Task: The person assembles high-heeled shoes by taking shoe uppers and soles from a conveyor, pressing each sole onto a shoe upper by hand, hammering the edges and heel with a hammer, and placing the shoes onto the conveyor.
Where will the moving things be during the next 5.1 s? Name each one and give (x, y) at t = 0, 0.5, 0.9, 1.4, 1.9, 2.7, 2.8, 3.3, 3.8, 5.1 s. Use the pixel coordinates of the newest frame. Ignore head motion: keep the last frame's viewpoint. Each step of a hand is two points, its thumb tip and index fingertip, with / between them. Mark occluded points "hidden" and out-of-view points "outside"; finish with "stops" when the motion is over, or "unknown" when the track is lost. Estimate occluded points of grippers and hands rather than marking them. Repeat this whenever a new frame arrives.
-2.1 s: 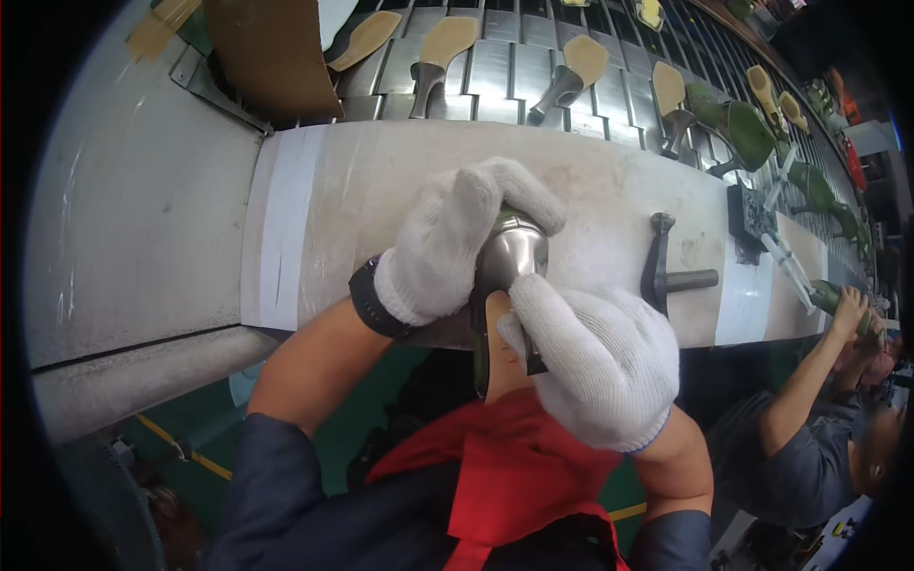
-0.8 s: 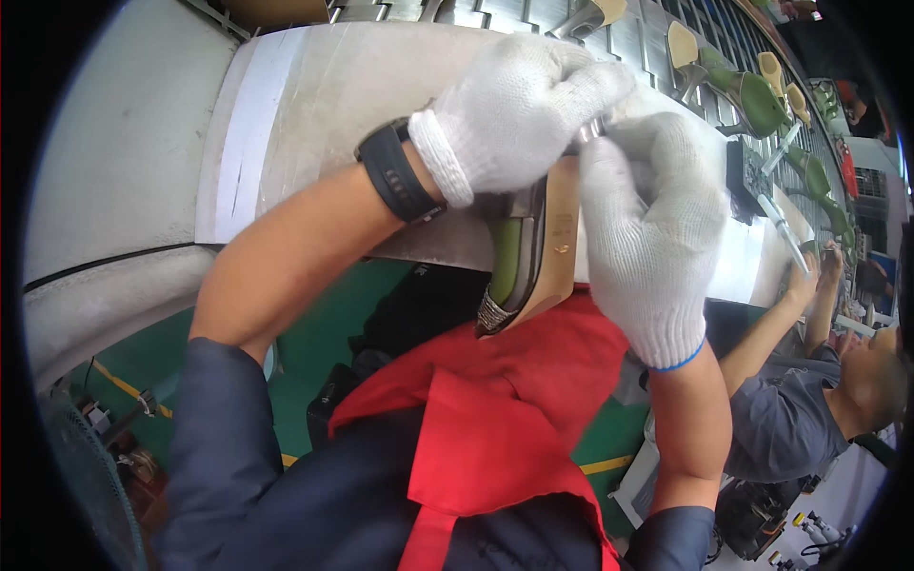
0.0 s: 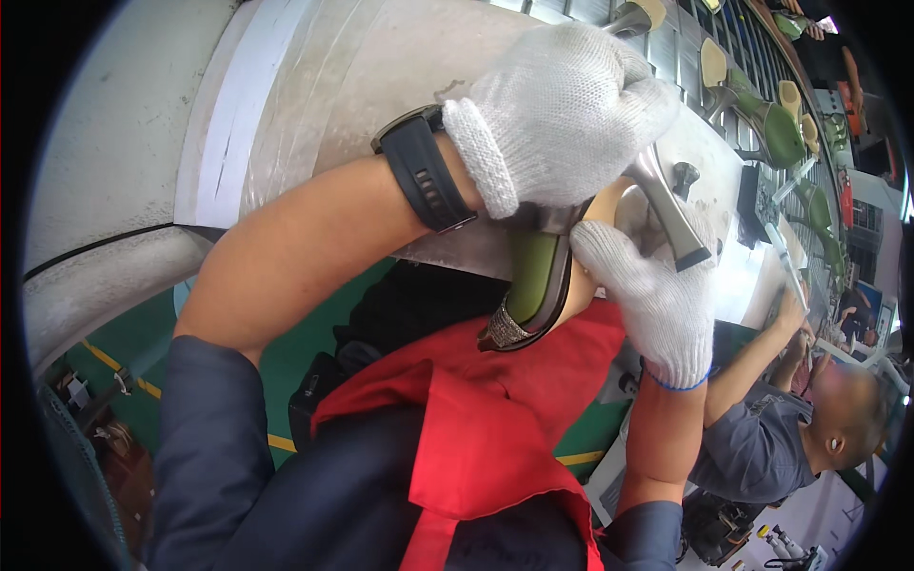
silver high-heeled shoe on green last: (560, 236) (566, 227) (532, 208) (519, 219) (525, 227) (590, 204) (589, 202) (604, 210) (616, 205) (628, 196)
cobbler's hammer: (683, 183) (683, 183) (683, 183) (683, 183) (683, 183) (671, 247) (694, 262) (722, 249) (736, 221) (703, 286)
left hand: (659, 102)/(660, 126) (661, 103)/(650, 120) (505, 179)/(500, 58) (480, 293)/(495, 181) (496, 304)/(515, 210) (570, 231)/(644, 118) (567, 237)/(644, 126) (555, 252)/(647, 149) (566, 261)/(647, 138) (615, 256)/(650, 134)
right hand: (570, 227)/(589, 179) (577, 180)/(600, 156) (560, 278)/(605, 201) (526, 264)/(576, 144) (544, 252)/(576, 163) (675, 240)/(667, 195) (661, 241)/(671, 199) (682, 251)/(667, 211) (696, 227)/(680, 217) (652, 275)/(663, 232)

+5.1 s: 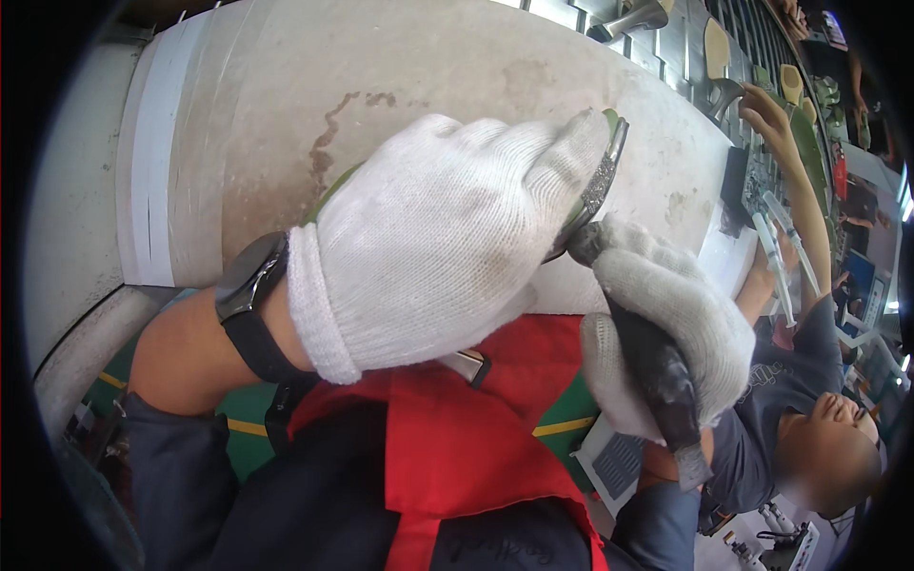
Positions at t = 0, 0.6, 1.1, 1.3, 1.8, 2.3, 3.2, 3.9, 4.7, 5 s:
silver high-heeled shoe on green last: (571, 214) (568, 219) (510, 218) (520, 211) (520, 208) (545, 202) (544, 296) (436, 210) (429, 210) (421, 217)
cobbler's hammer: (650, 357) (545, 398) (558, 396) (550, 389) (533, 413) (741, 217) (771, 518) (576, 377) (609, 416) (633, 383)
left hand: (557, 284)/(602, 132) (521, 256)/(615, 133) (496, 230)/(549, 142) (501, 232)/(548, 140) (495, 209)/(540, 131) (551, 229)/(563, 130) (634, 369)/(776, 336) (467, 280)/(504, 263) (474, 295)/(491, 299) (477, 284)/(492, 310)
right hand: (600, 312)/(612, 266) (498, 330)/(530, 292) (512, 337)/(541, 300) (495, 357)/(513, 309) (468, 339)/(479, 316) (691, 166)/(662, 130) (719, 494)/(747, 395) (554, 352)/(537, 310) (533, 425)/(549, 373) (569, 410)/(588, 349)

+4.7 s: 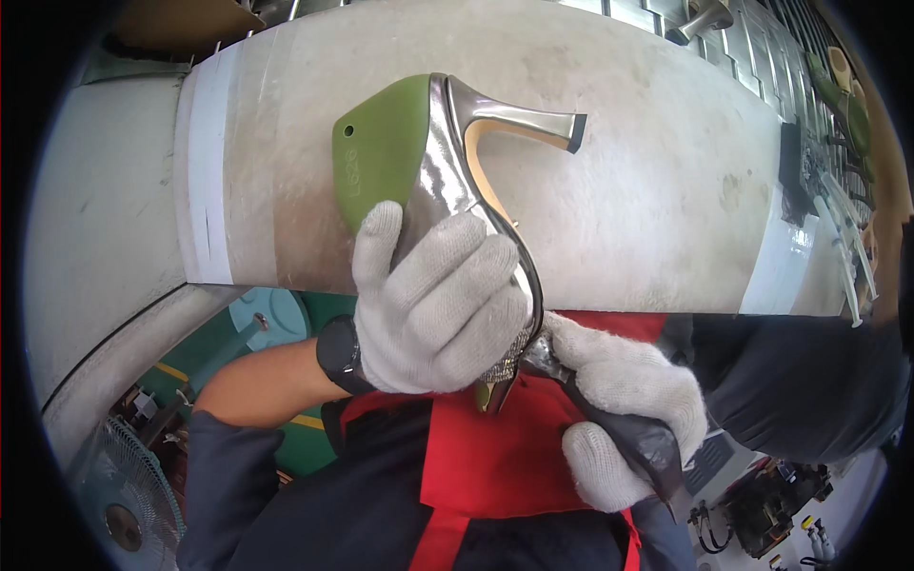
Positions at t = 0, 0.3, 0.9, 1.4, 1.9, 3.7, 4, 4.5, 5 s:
silver high-heeled shoe on green last: (450, 207) (443, 214) (453, 215) (457, 220) (453, 212) (504, 197) (497, 193) (564, 216) (749, 162)
cobbler's hammer: (628, 428) (645, 366) (640, 154) (548, 51) (587, 116) (762, 504) (707, 426) (755, 229) (863, 204)
left hand: (502, 292)/(513, 295) (507, 281)/(510, 305) (528, 305)/(526, 318) (531, 312)/(515, 323) (515, 289)/(531, 311) (556, 264)/(592, 271) (559, 256)/(592, 252) (584, 316)/(572, 233) (552, 15)/(621, 34)
right hand: (552, 430)/(566, 375) (581, 418)/(601, 350) (610, 289)/(611, 223) (583, 182)/(559, 162) (699, 76)/(632, 103) (802, 531)/(794, 492) (786, 402)/(731, 355) (734, 195)/(733, 154) (816, 251)/(778, 166)

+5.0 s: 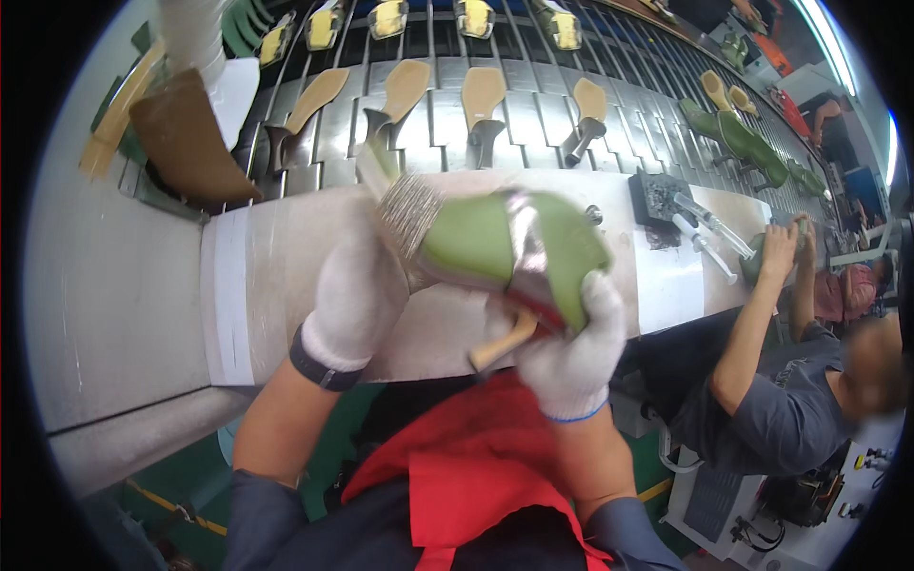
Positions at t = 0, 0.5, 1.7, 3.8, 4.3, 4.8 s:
silver high-heeled shoe on green last: (493, 243) (643, 111) (657, 115) stops
tan sole with silver heel: (588, 114) (588, 114) (582, 177) (458, 265) (516, 304) (537, 172)
shoe upper on green last with yellow underside: (561, 24) (561, 24) (557, 13) (221, 241) (337, 307) (381, 319)
left hand: (362, 213)/(419, 195) (497, 284)/(501, 249) (579, 44)/(545, 11) (132, 183)/(190, 136) (259, 200)/(332, 167) (291, 335)/(367, 273)
right hand: (616, 263)/(558, 223) (651, 116)/(669, 122) (595, 232)/(597, 193) (476, 339)/(480, 331) (473, 335)/(454, 327) (396, 285)/(406, 224)

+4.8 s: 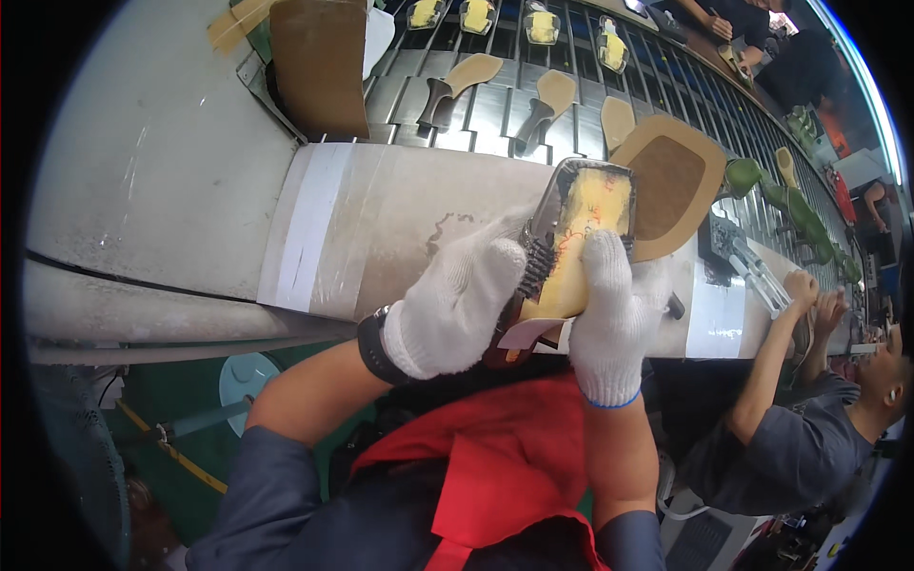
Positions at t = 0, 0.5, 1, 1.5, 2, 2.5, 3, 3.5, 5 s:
tan sole with silver heel: (664, 193) (619, 189) (545, 387) (520, 378) (513, 378) (509, 380) (559, 340) (590, 304) (333, 336)
shoe upper on green last with yellow underside: (568, 257) (524, 255) (521, 285) (481, 308) (475, 308) (463, 293) (485, 343) (521, 286) (383, 294)
left hand: (514, 240)/(561, 219) (523, 203)/(543, 150) (548, 268)/(578, 210) (531, 457)/(585, 263) (531, 452)/(577, 265) (427, 139)/(596, 246) (541, 161)/(617, 193) (555, 247)/(603, 159) (333, 194)/(363, 195)
right hand: (594, 231)/(594, 195) (561, 241)/(568, 191) (529, 405)/(501, 383) (498, 422)/(485, 402) (497, 418)/(472, 402) (514, 395)/(472, 393) (569, 340)/(531, 312) (606, 291)/(567, 274) (343, 388)/(398, 406)

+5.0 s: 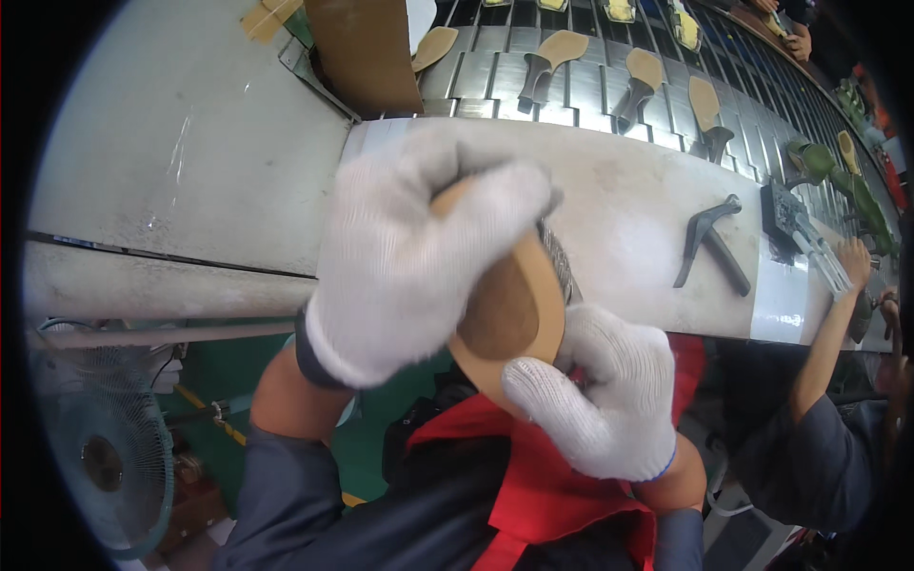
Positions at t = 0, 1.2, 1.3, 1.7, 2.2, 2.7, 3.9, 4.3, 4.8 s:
tan sole with silver heel: (507, 314) (608, 273) (631, 276) (573, 286) (570, 281) (568, 285) (584, 301) (601, 308) (598, 303)
shoe upper on green last with yellow underside: (560, 271) (569, 238) (585, 259) (538, 284) (535, 270) (532, 276) (547, 287) (566, 281) (558, 284)
left hand: (516, 173)/(529, 174) (633, 82)/(679, 124) (524, 104)/(596, 147) (554, 126)/(592, 172) (510, 137)/(600, 203) (552, 145)/(606, 196) (578, 187)/(610, 200) (596, 281)/(617, 187) (581, 214)/(607, 195)
right hand: (508, 365)/(557, 377) (664, 223)/(634, 156) (729, 227)/(714, 185) (583, 338)/(612, 288) (579, 293)/(582, 253) (584, 289)/(592, 236) (590, 293)/(616, 256) (609, 313)/(634, 285) (599, 300)/(633, 267)

